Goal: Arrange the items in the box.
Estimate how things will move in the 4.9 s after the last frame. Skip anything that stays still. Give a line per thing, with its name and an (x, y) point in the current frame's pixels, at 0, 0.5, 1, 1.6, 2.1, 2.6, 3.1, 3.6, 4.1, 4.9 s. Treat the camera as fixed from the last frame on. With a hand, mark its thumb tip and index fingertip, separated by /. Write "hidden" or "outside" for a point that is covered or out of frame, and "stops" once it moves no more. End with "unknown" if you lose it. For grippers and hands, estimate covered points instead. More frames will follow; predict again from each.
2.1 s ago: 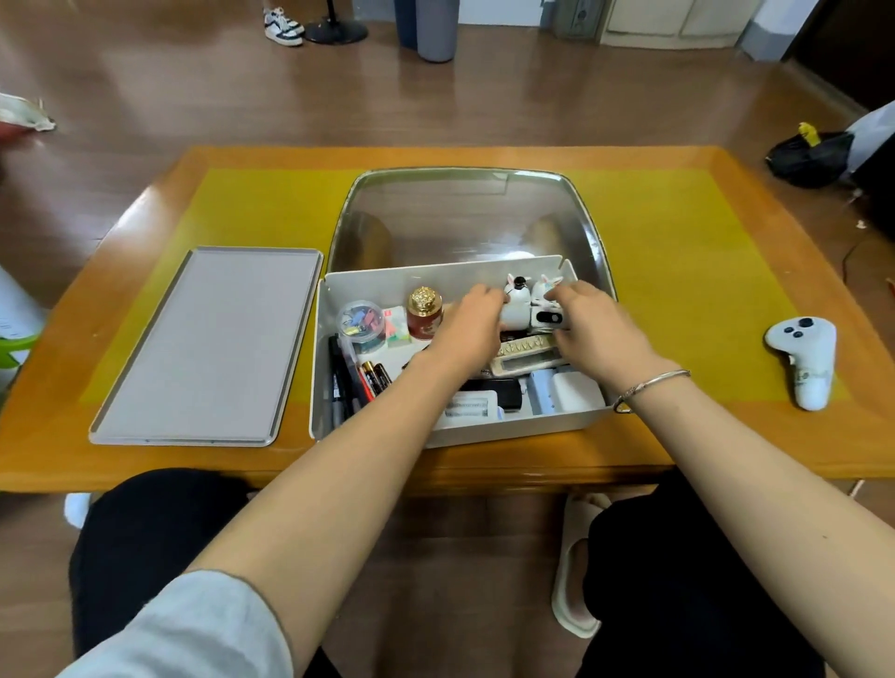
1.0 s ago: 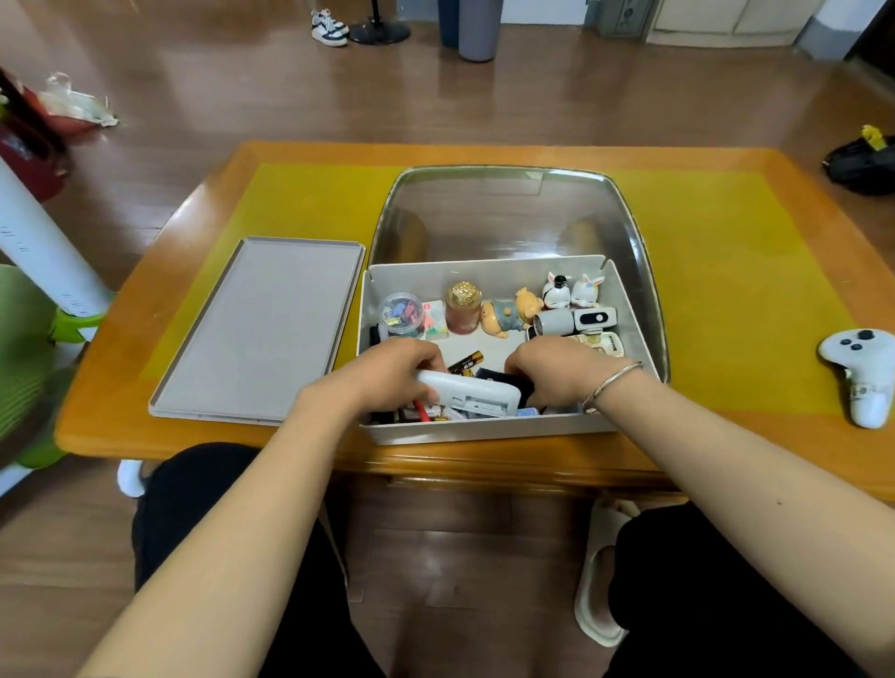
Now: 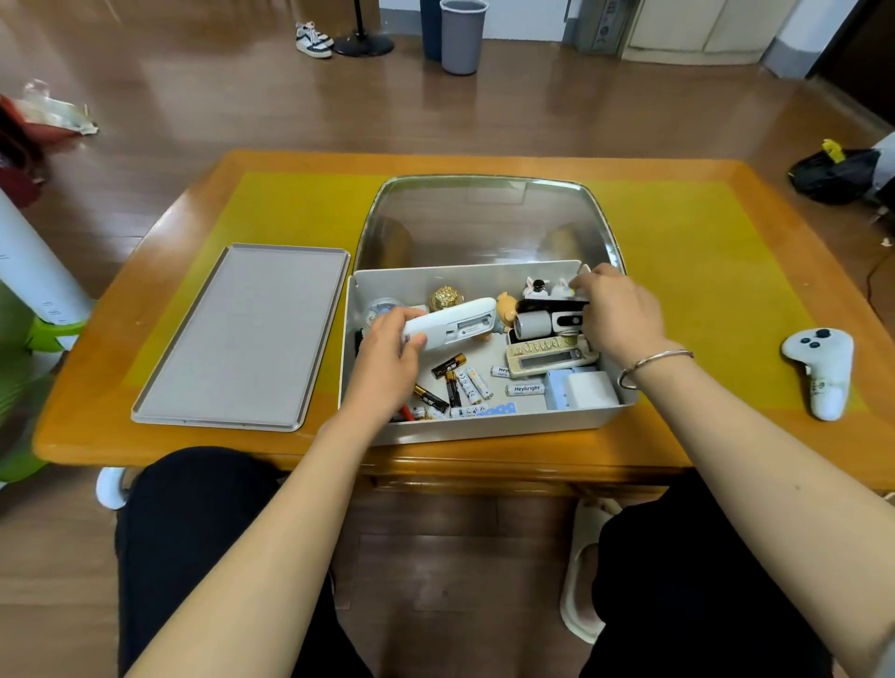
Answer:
white remote control: (450, 324) (528, 308) (574, 319) (574, 290) (583, 280) (561, 304) (546, 319) stops
bunch of red and black pens: (403, 410) (403, 410) (403, 410) (403, 410) (403, 410) (403, 410) (394, 377) (413, 353) (522, 272) (509, 291)
left hand: (419, 330)/(423, 311) (491, 300)/(479, 274) (358, 349)/(340, 307) (356, 349)/(345, 312) (359, 350)/(347, 314) (365, 348)/(351, 311) (365, 330)/(363, 314) stops
right hand: (605, 307)/(574, 280) (540, 339)/(546, 310) (569, 320)/(597, 296) (569, 333)/(595, 271) (609, 285)/(607, 272) (566, 304)/(568, 274) (380, 411)/(416, 397) (415, 376)/(424, 374) (539, 282)/(542, 273) (554, 261)/(525, 255)

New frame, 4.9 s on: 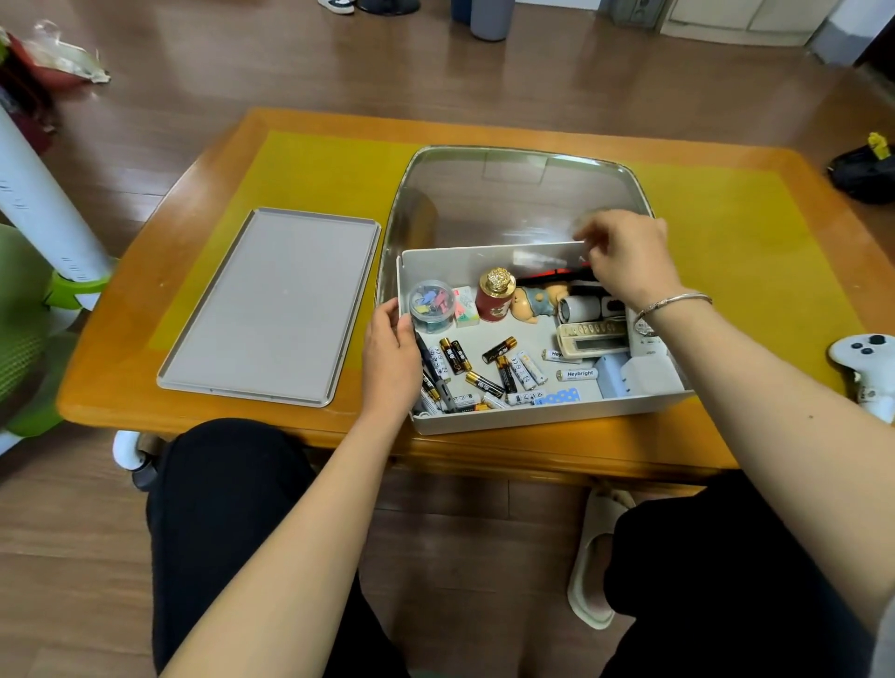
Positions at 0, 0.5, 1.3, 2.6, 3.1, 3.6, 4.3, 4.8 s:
white remote control: (642, 324) (642, 324) (642, 324) (644, 302) (644, 294) stops
bunch of red and black pens: (557, 275) (575, 264) stops
dark gray gel pen: hidden (545, 390) (436, 337) (667, 281) stops
pink pen: hidden hidden hidden hidden (501, 403) (480, 395) (435, 394) (435, 382)
right hand: (607, 246)/(575, 238) (526, 334)/(534, 323) (444, 359)/(459, 364) (631, 304)/(652, 274) (537, 402)/(536, 399) (489, 393)/(500, 383) (428, 385)/(443, 388) (424, 375)/(440, 386)

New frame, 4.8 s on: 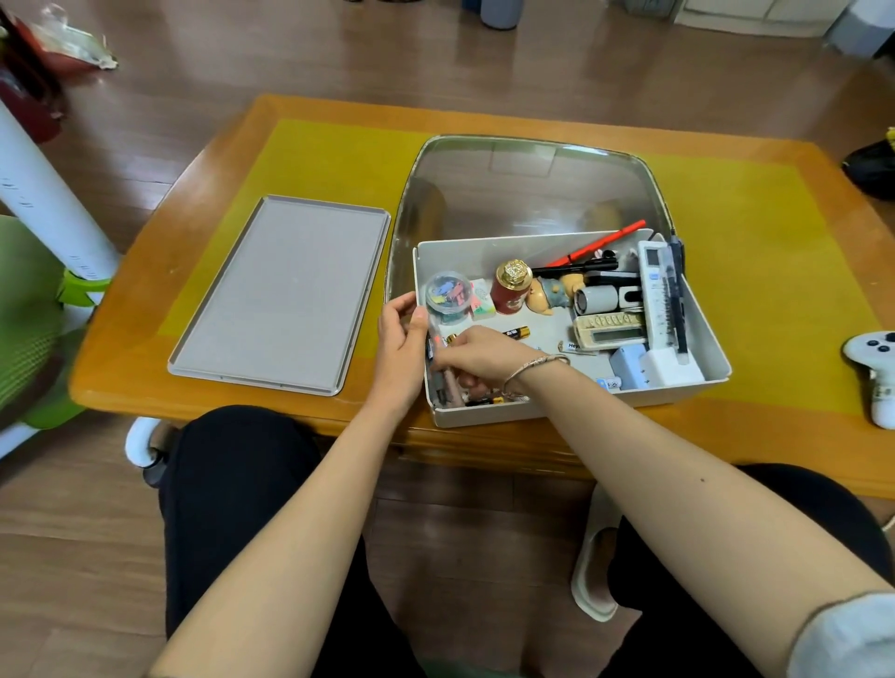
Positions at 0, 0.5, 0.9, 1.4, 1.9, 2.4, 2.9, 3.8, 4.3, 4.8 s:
pink pen: (446, 372) (666, 273) (681, 298) (680, 319) stops
gray and black pen: (432, 355) (646, 259) (669, 295) (668, 306) stops
blue patterned packet: (606, 384) (606, 384) (606, 384) (592, 388) (541, 383) (649, 324) (643, 335) (616, 370) (605, 362) (593, 361)
left hand: (420, 307)/(418, 295) (423, 310)/(417, 298) (424, 310)/(418, 298) (425, 311)/(419, 297) (426, 309)/(417, 296) (593, 380)/(603, 370) (563, 373)/(584, 382) (558, 375)/(602, 392) (515, 329)/(528, 331) (470, 300)/(485, 298)
right hand: (434, 365)/(451, 376) (644, 290)/(647, 301) (664, 317)/(695, 298) (570, 381)/(576, 366) (539, 381)/(538, 373) (642, 323)/(643, 314) (636, 332)/(632, 322) (625, 334)/(608, 334) (588, 379)/(620, 359) (592, 361)/(605, 349)

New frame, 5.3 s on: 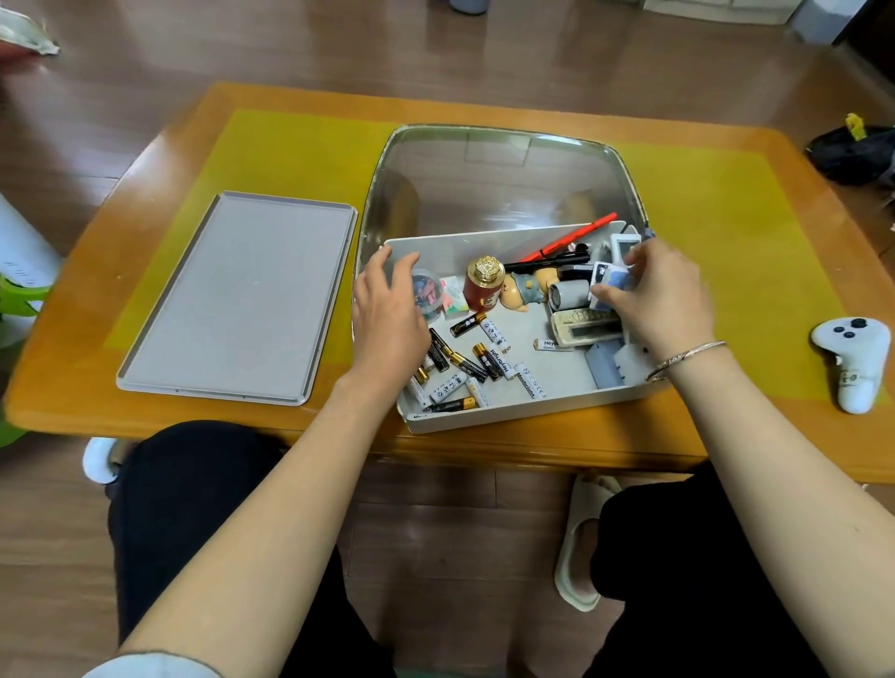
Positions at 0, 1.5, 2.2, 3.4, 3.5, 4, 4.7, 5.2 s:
black and gold battery: hidden hidden (418, 358) (414, 356) (412, 359) (424, 370) (421, 392) (414, 374)
left hand: (414, 312)/(411, 254) (414, 310)/(397, 276) (417, 310)/(404, 304) (416, 307)/(406, 301) (417, 307)/(404, 300) (417, 306)/(401, 298) (412, 306)/(395, 293) (416, 320)/(399, 289)
right hand: (596, 286)/(626, 265) (439, 391)/(441, 381) (449, 408)/(445, 405) (417, 360)/(427, 348) (417, 358)/(422, 348) (418, 385)/(421, 377) (405, 379)/(418, 382) (409, 364)/(417, 339)

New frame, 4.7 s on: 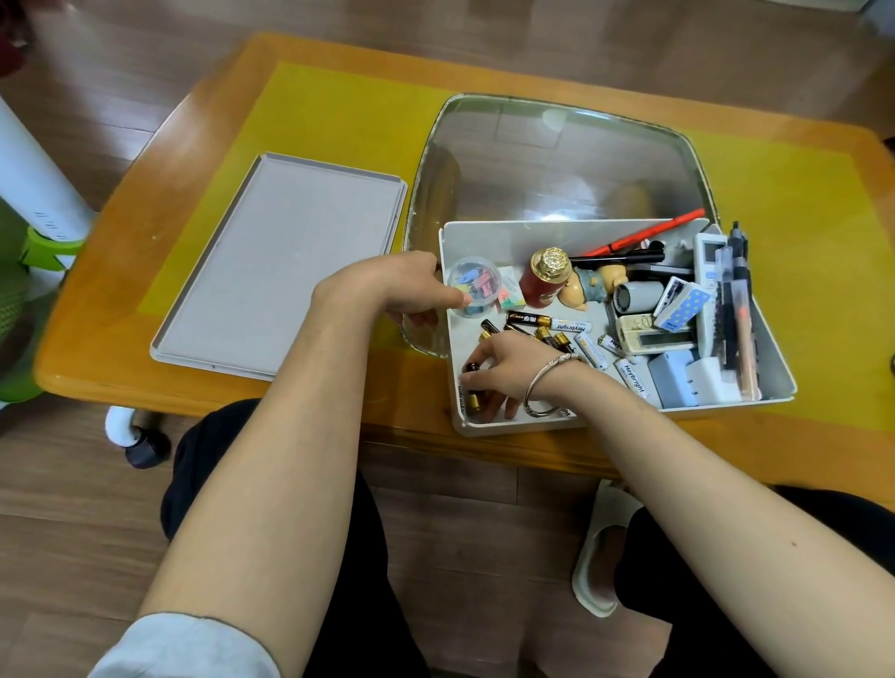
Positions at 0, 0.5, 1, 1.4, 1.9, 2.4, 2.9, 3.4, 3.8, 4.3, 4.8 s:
black and gold battery: (473, 390) (464, 369) (460, 360) stops
black and gold battery: hidden hidden hidden hidden (484, 351) (488, 352) (491, 379) (469, 359) stops
white battery: hidden hidden hidden hidden hidden hidden hidden hidden (511, 367) (476, 401) (476, 401)
right hand: (456, 374)/(467, 378) (460, 359)/(468, 331) (450, 368)/(465, 344) (456, 361)/(455, 339) (476, 395)/(462, 342) (486, 359)/(491, 345) (478, 368)/(483, 356) (487, 366)/(476, 342) (516, 361)/(515, 359) (492, 394)/(481, 356) (479, 397)/(460, 331)

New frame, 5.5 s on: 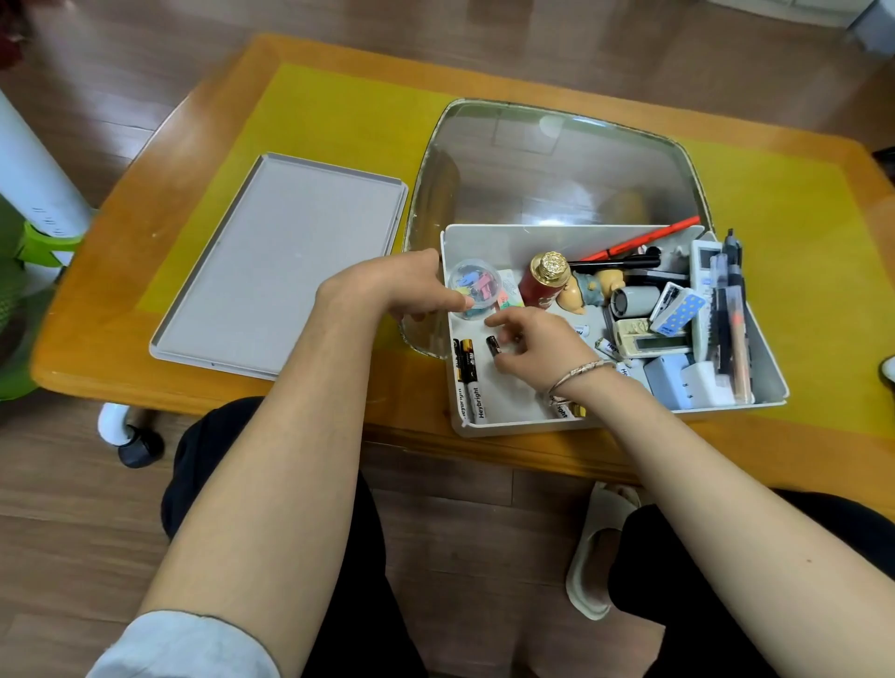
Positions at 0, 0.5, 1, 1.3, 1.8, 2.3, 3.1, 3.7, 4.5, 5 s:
black and gold battery: hidden hidden (520, 338) (520, 338) (509, 359) (498, 380) (551, 337) (512, 345) (480, 360) (480, 360)
white battery: hidden hidden (545, 367) (536, 363) (487, 403) stops
right hand: (497, 355)/(485, 323) (504, 354)/(511, 356) (551, 339)/(559, 331) (534, 365)/(545, 358) (480, 403)/(490, 383) (508, 395)/(500, 378) (544, 361)/(575, 359) (502, 334)/(511, 324) (511, 361)/(514, 352) (542, 392)/(563, 386)

